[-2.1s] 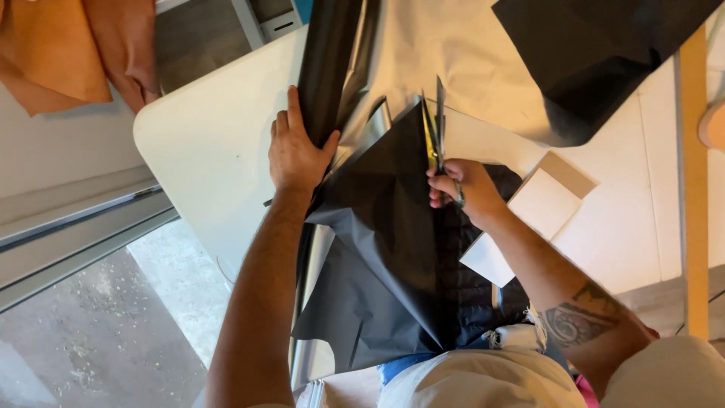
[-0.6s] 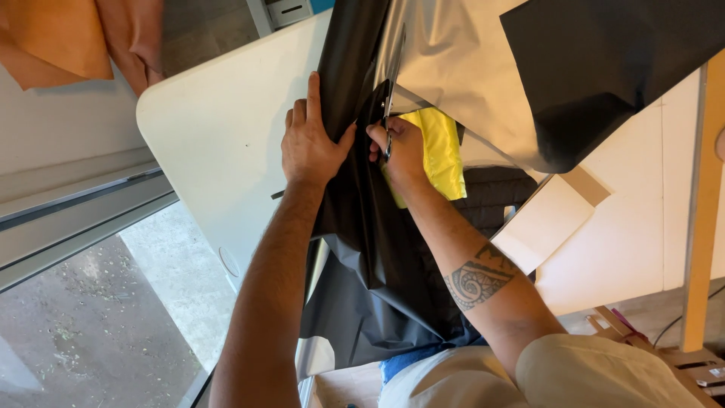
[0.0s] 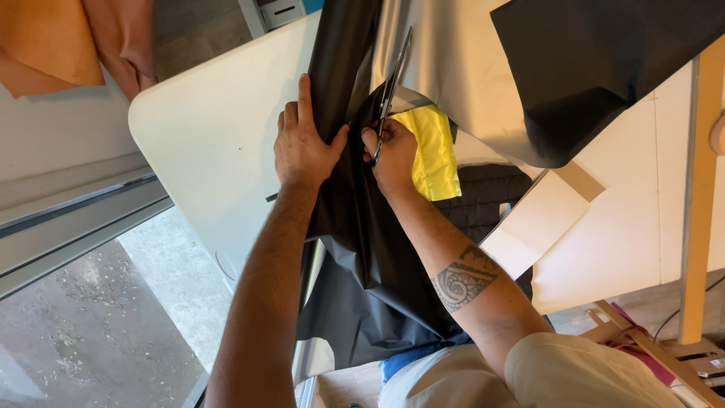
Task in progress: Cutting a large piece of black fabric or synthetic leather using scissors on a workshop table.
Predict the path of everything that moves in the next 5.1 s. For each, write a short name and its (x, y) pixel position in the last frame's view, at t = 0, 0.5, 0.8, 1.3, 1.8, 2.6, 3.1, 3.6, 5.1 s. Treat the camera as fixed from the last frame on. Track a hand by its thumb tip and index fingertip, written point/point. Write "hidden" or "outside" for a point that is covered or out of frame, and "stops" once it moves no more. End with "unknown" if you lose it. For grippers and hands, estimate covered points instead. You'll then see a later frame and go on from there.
large metal scissors: (386, 100) (395, 87) (398, 72) (409, 66) (419, 45) (431, 29) (440, 13) (446, 1) outside
right hand: (366, 131)/(369, 136) (373, 109)/(377, 112) (377, 93)/(377, 100) (388, 90)/(389, 95) (401, 70)/(408, 80) (411, 55)/(418, 60) (419, 44)/(421, 49) (431, 23)/(435, 32) outside

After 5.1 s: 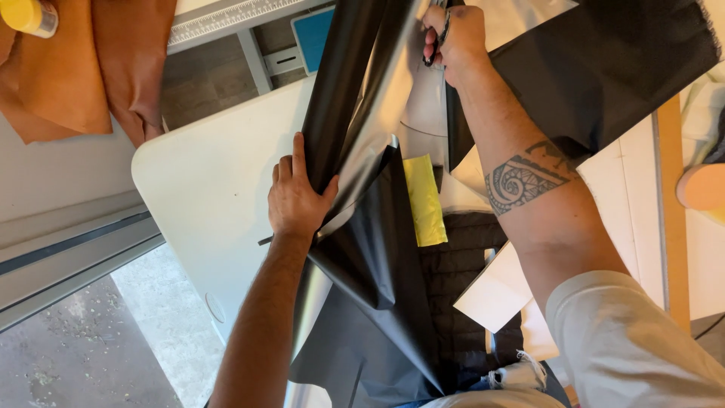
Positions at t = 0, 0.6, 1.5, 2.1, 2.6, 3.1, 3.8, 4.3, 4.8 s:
large metal scissors: (444, 17) (444, 10) (577, 254) (724, 21) outside (682, 262) (685, 329) (510, 261) (504, 257)
black fabric piece with silver backing: (572, 77) (572, 77) (572, 77) (556, 75) (602, 179) (521, 305) outside (426, 352) (418, 314)
left hand: (335, 179)/(296, 135) (336, 178)/(297, 135) (337, 183)/(295, 133) (524, 199)/(502, 163) (524, 298)/(501, 273) (509, 366)/(484, 360) outside outside (394, 370)/(384, 371)
right hand: (425, 25)/(438, 29) outside (561, 279)/(574, 263) (666, 64)/(692, 47) outside (661, 299)/(674, 272) (643, 359)/(666, 330) (509, 291)/(510, 268) (508, 293)/(507, 268)

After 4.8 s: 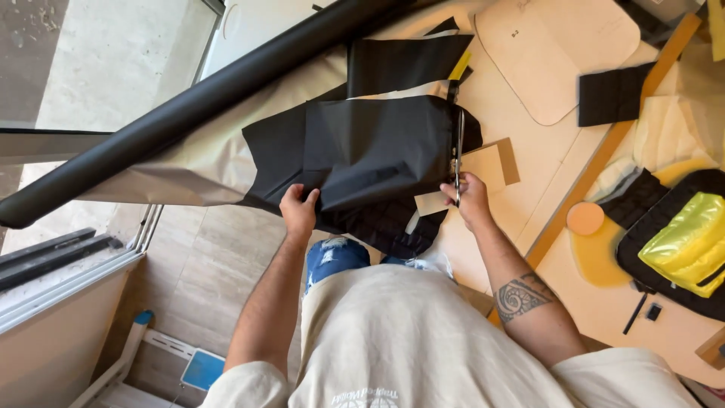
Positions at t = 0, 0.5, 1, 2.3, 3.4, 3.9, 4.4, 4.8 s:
large metal scissors: (458, 161) (469, 174) (474, 172) (478, 174) (471, 188) (471, 190) (470, 187) (474, 181)
black fabric piece with silver backing: (379, 145) (386, 147) (386, 146) (391, 153) (390, 160) (386, 156) (383, 154) (383, 150)
left hand: (315, 190)/(306, 187) (319, 189)/(305, 183) (326, 192)/(309, 189) (342, 213)/(333, 208) (344, 246)/(339, 231) (326, 218)/(329, 228) (326, 222)/(327, 226) (326, 216)/(325, 224)
right hand: (441, 185)/(450, 175) (451, 196)/(462, 184) (452, 191)/(464, 182) (455, 195)/(470, 181) (451, 212)/(462, 194) (453, 216)/(464, 200) (452, 213)/(463, 198) (454, 204)/(466, 191)

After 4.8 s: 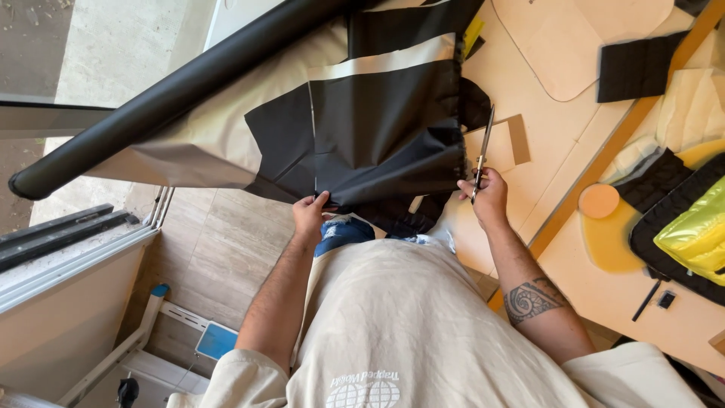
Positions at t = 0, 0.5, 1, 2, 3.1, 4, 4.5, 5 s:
large metal scissors: (481, 159) (482, 158) (488, 159) (466, 168) (457, 166) (424, 203) (430, 203) (431, 205)
black fabric piece with silver backing: (387, 125) (384, 121) (364, 112) (364, 124) (359, 114) stops
left hand: (329, 192)/(327, 201) (326, 188)/(320, 195) (317, 187)/(305, 189) (390, 193)/(388, 190) (405, 174)/(388, 175) (406, 174)/(385, 182) (411, 173)/(391, 182) (420, 178)/(409, 174)
right hand: (459, 182)/(473, 169) (457, 183)/(472, 169) (459, 176)/(478, 167) (438, 180)/(454, 177) (428, 179)/(443, 175) (414, 227)/(418, 226) (417, 227)/(422, 227) (421, 233)/(423, 231)

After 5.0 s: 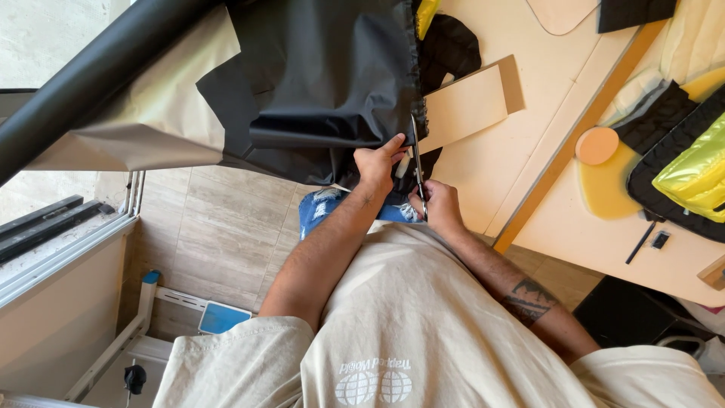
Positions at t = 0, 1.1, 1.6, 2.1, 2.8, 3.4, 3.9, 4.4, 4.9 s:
large metal scissors: (418, 167) (416, 151) (417, 135) (419, 130) (423, 115) (424, 99) (426, 83) (426, 75) (425, 77)
black fabric piece with silver backing: (331, 70) (337, 73) (338, 73) (338, 76) (339, 82) (340, 93) (342, 101) (342, 110) (334, 118)
left hand: (403, 137)/(391, 133) (403, 144)/(388, 139) (402, 145)/(392, 147) (403, 146)/(395, 161) (401, 159)/(393, 169) (401, 171)/(390, 186) (403, 180)/(390, 197) (399, 190)/(389, 203) (395, 195)/(384, 198)
right hand: (409, 198)/(411, 196) (405, 179)/(407, 178) (405, 166)/(410, 169) (410, 163)/(414, 162) (415, 142)/(421, 145) (421, 128)/(422, 126) (420, 111)/(424, 113) (418, 108)/(422, 110) (424, 105)/(430, 104)

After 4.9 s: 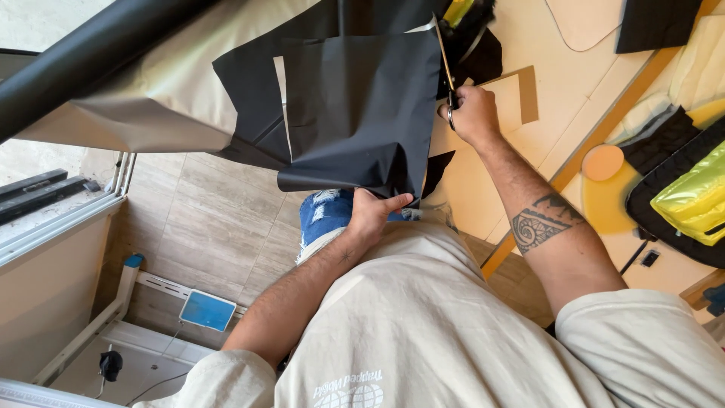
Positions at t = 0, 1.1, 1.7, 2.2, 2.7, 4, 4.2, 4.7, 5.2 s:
large metal scissors: (450, 82) (424, 66) (431, 62) (435, 67) (449, 78) (449, 72) (449, 69) (450, 66) (470, 76)
black fabric piece with silver backing: (358, 113) (339, 127) (337, 118) (353, 104) (372, 92) (370, 86) (369, 83) (366, 82) (367, 74)
left hand: (413, 196)/(401, 198) (407, 197)/(394, 184) (402, 198)/(390, 194) (387, 63)/(378, 22) (419, 36)/(420, 25) (428, 28)/(429, 7) (431, 30)/outside (428, 22)/outside (425, 19)/outside
right hand: (446, 109)/(451, 108) (429, 93)/(442, 79) (434, 89)/(444, 83) (429, 99)/(438, 94) (437, 112)/(441, 106) (443, 103)/(443, 87) (442, 96)/(443, 79) (440, 95)/(444, 82) (448, 101)/(454, 93)

